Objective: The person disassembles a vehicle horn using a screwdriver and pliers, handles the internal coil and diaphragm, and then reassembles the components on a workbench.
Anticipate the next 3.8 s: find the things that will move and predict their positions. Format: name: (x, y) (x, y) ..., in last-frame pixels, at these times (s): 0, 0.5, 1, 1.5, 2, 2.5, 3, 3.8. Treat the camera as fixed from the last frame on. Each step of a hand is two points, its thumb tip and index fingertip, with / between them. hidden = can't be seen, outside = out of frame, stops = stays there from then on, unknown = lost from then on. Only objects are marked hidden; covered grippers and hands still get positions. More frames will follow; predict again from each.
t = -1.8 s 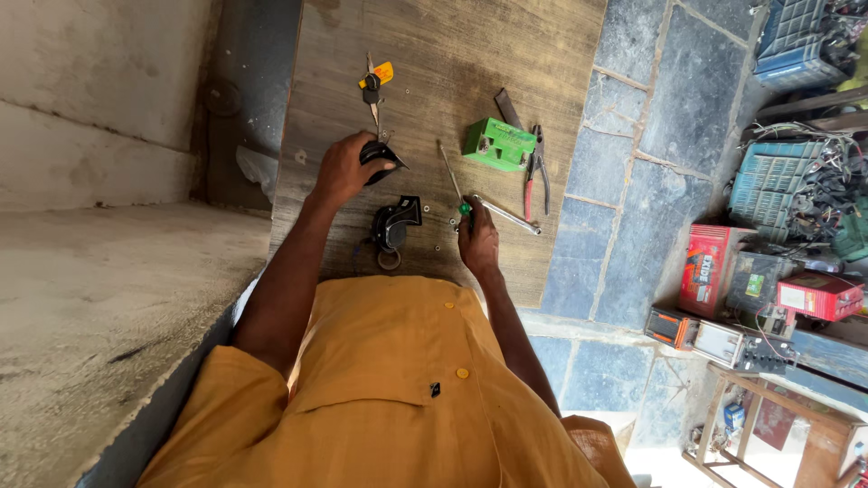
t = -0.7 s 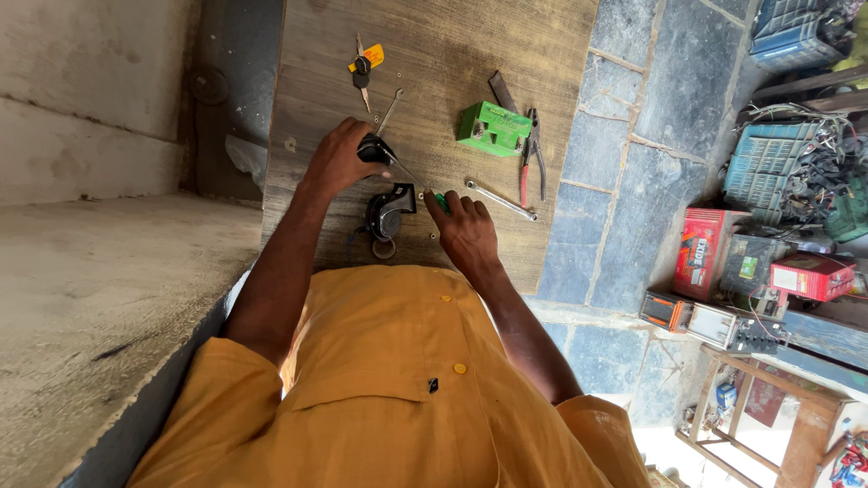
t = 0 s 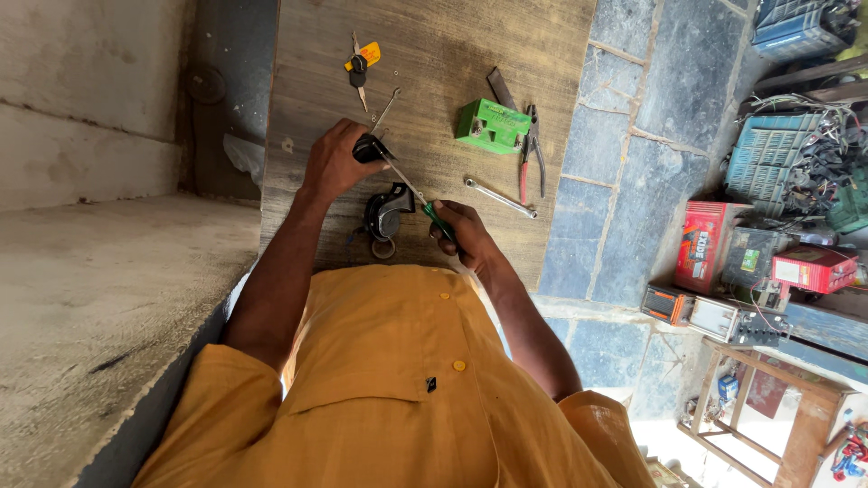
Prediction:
green-handled screwdriver: (422, 201) (422, 201) (426, 201) (426, 199) (426, 196) (422, 198) (424, 202) (449, 154)
small steel spanner: (385, 111) (388, 112) (390, 114) (395, 115) (397, 118) (393, 120) (395, 122) (360, 78)
left hand: (386, 167)/(368, 132) (386, 167)/(368, 136) (389, 169)/(370, 139) (388, 170)/(372, 142) (388, 171)/(375, 138) (390, 171)/(372, 142) (389, 174)/(370, 149) (357, 121)/(379, 113)
right hand: (433, 202)/(427, 214) (433, 206)/(426, 216) (432, 213)/(436, 216) (433, 210)/(435, 202) (446, 217)/(426, 191) (428, 216)/(427, 198) (424, 214)/(428, 196) (449, 172)/(432, 160)

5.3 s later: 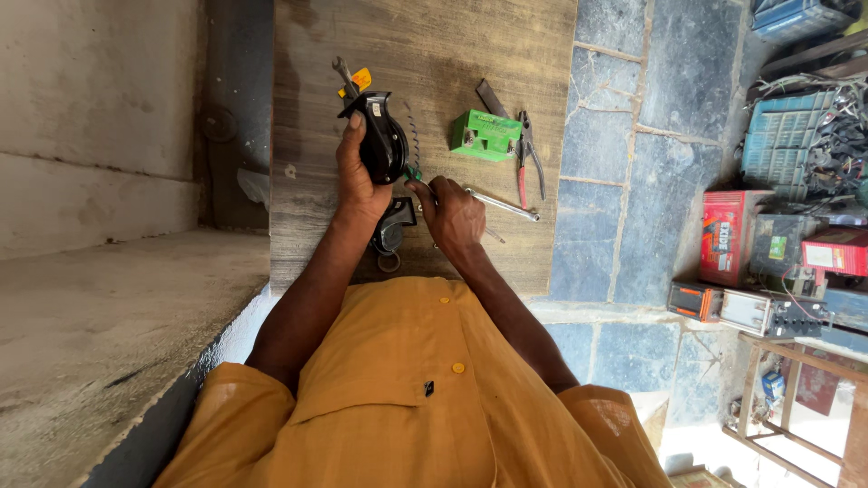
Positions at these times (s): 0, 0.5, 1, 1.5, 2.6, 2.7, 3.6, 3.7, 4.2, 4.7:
black vehicle horn with brass back and coiled wire: (381, 140) (331, 121) (296, 115) (295, 113) (364, 122) (366, 122) (365, 140) stops
green-handled screwdriver: (445, 198) (380, 156) (378, 148) (377, 150) (465, 156) (503, 157) (421, 195) (423, 195) (429, 195) (433, 205)
small steel spanner: (346, 77) hidden hidden hidden (332, 55) (316, 65) (375, 96) (374, 95) (384, 97) (390, 98)
left hand: (358, 122)/(378, 117) (301, 103)/(330, 92) (256, 103)/(297, 97) (256, 106)/(297, 97) (332, 102)/(364, 94) (338, 106)/(357, 90) (388, 155)/(361, 133) (390, 154)/(363, 132) stops
right hand: (412, 185)/(436, 200) (430, 182)/(453, 202) (512, 179)/(489, 169) (485, 184)/(466, 171) (491, 151)/(460, 142) (517, 152)/(493, 146) (435, 218)/(431, 193) (440, 215)/(433, 191) (444, 215)/(438, 194) (447, 215)/(442, 210)

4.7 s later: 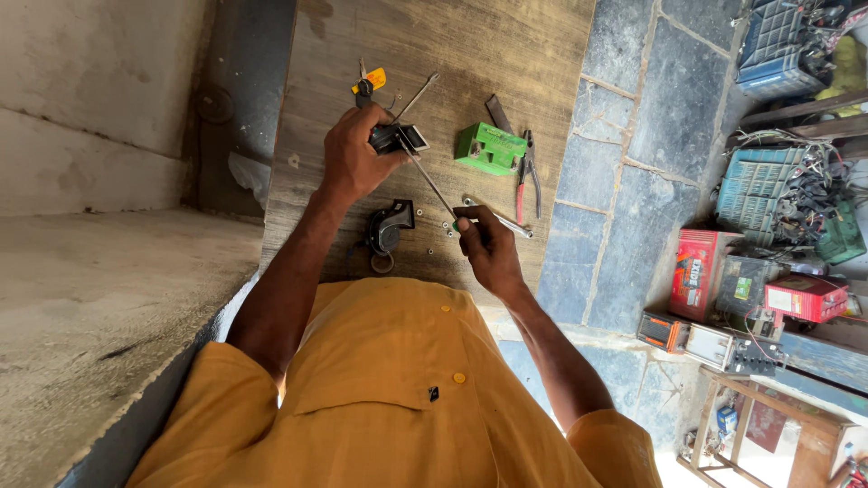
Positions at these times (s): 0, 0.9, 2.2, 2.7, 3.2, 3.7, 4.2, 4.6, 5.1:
black vehicle horn with brass back and coiled wire: (392, 138) (383, 133) (446, 183) (446, 187) (447, 202) (451, 198) (447, 201) (445, 192) (462, 196)
green-handled screwdriver: (449, 209) (448, 204) (459, 153) stops
small steel spanner: (416, 98) (397, 93) (501, 176) (491, 207) (484, 215) (511, 194) (504, 193) (461, 230) (528, 208)
left hand: (413, 156)/(389, 127) (402, 150)/(377, 122) (451, 207)/(448, 171) (456, 198)/(443, 176) (459, 221)/(449, 192) (463, 214)/(445, 187) (460, 215)/(445, 193) (445, 200)/(441, 181) (466, 212)/(465, 168)
right hand: (460, 221)/(454, 215) (452, 216)/(449, 210) (514, 169)/(486, 176) (477, 199)/(467, 193) (472, 200)/(478, 205) (520, 191)/(494, 190) (496, 189)/(476, 191) (453, 213)/(447, 208) (547, 191)/(519, 183)

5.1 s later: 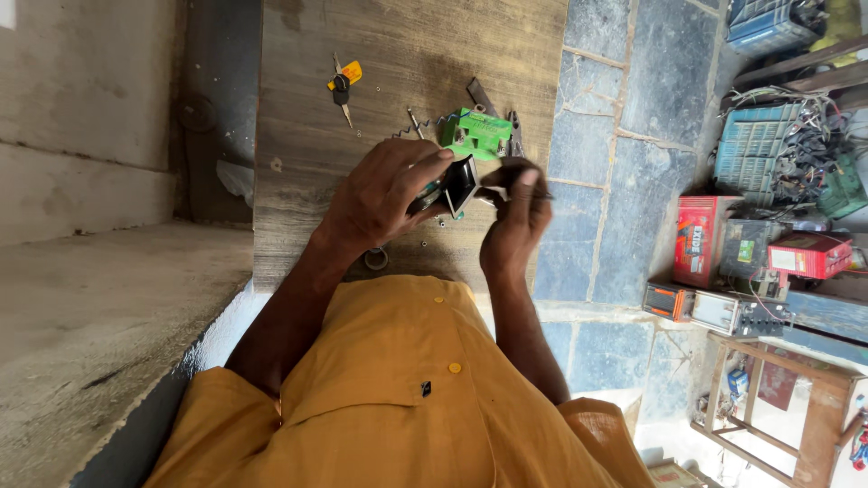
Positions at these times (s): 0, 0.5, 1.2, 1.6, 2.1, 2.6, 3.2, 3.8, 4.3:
black vehicle horn with brass back and coiled wire: (443, 187) (444, 151) (391, 146) (409, 172) (298, 142) (311, 187) (314, 200) (346, 160) (397, 154)
small steel spanner: (513, 192) (474, 212) (461, 228) (463, 186) (417, 159) hidden hidden hidden hidden
left hand: (451, 202)/(441, 158) (439, 234)/(425, 118) (414, 181)/(389, 106) (408, 204)/(421, 148) (271, 125)/(288, 116) (292, 165)/(304, 160) (302, 178)/(305, 172) (361, 173)/(352, 139) (407, 180)/(408, 130)
right hand: (530, 174)/(502, 168) (456, 189)/(466, 184) (450, 202)/(441, 186) (436, 185)/(442, 155) (415, 179)/(408, 156) (389, 142)/(389, 128) (377, 128)/(372, 120) (388, 149)/(389, 144) (419, 162)/(424, 152)

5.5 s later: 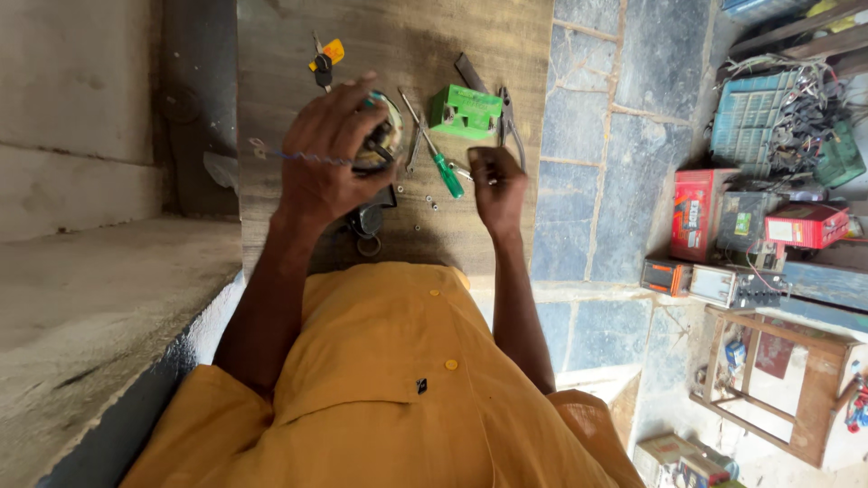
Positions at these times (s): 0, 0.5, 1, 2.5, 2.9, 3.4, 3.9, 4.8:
black vehicle horn with brass back and coiled wire: (374, 133) (295, 101) (277, 118) (300, 132) (299, 134) (289, 136) (287, 153) (305, 162)
black snail-shaped vehicle horn: (370, 213) (370, 213) (367, 231) (369, 156) stops
small green battery: (467, 111) (467, 111) (467, 111) (445, 127) (446, 146) (447, 133) (468, 131) (468, 131)
left hand: (396, 154)/(381, 104) (335, 120)/(267, 62) (312, 128)/(257, 83) (324, 144)/(281, 103) (324, 144)/(280, 99) (314, 147)/(273, 106) (310, 162)/(271, 131) (325, 172)/(295, 143)
right hand: (471, 151)/(471, 152) (434, 190)/(437, 176) (368, 247)/(345, 196) (474, 138)/(469, 109) (457, 171)/(460, 145) (464, 161)/(464, 115) (490, 187)/(504, 166) (482, 187)/(484, 180)

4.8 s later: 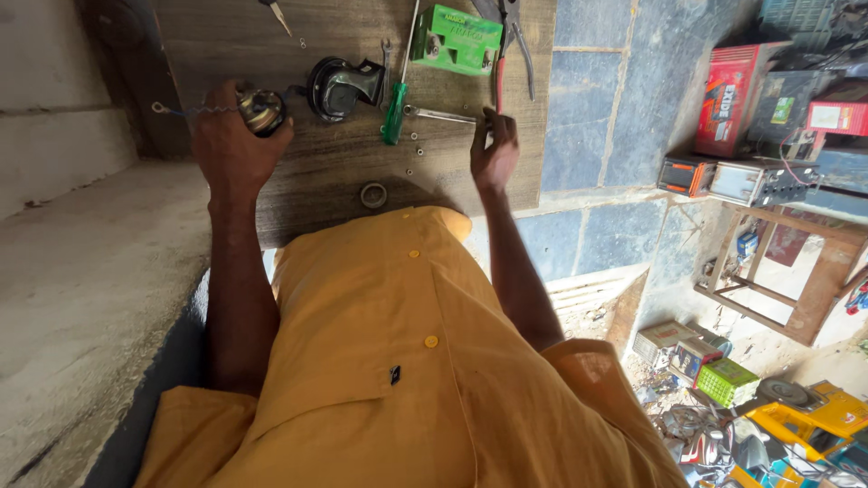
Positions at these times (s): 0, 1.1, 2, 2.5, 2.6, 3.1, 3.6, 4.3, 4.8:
black vehicle horn with brass back and coiled wire: (260, 111) (347, 129) (354, 144) (350, 146) (347, 145) (349, 148) (350, 142) (344, 145) (336, 141)
left hand: (287, 121)/(242, 88) (380, 189)/(343, 85) (403, 193)/(368, 128) (401, 205)/(365, 128) (403, 204)/(362, 125) (402, 206)/(362, 127) (399, 194)/(359, 124) (395, 196)/(353, 124) (391, 187)/(347, 119)
right hand: (482, 118)/(483, 109) (394, 160)/(394, 148) (404, 182)/(410, 173) (400, 186)/(406, 177) (400, 188)/(404, 176) (398, 180)/(408, 175) (393, 180)/(401, 173) (388, 182)/(404, 170) (389, 182)/(390, 167)

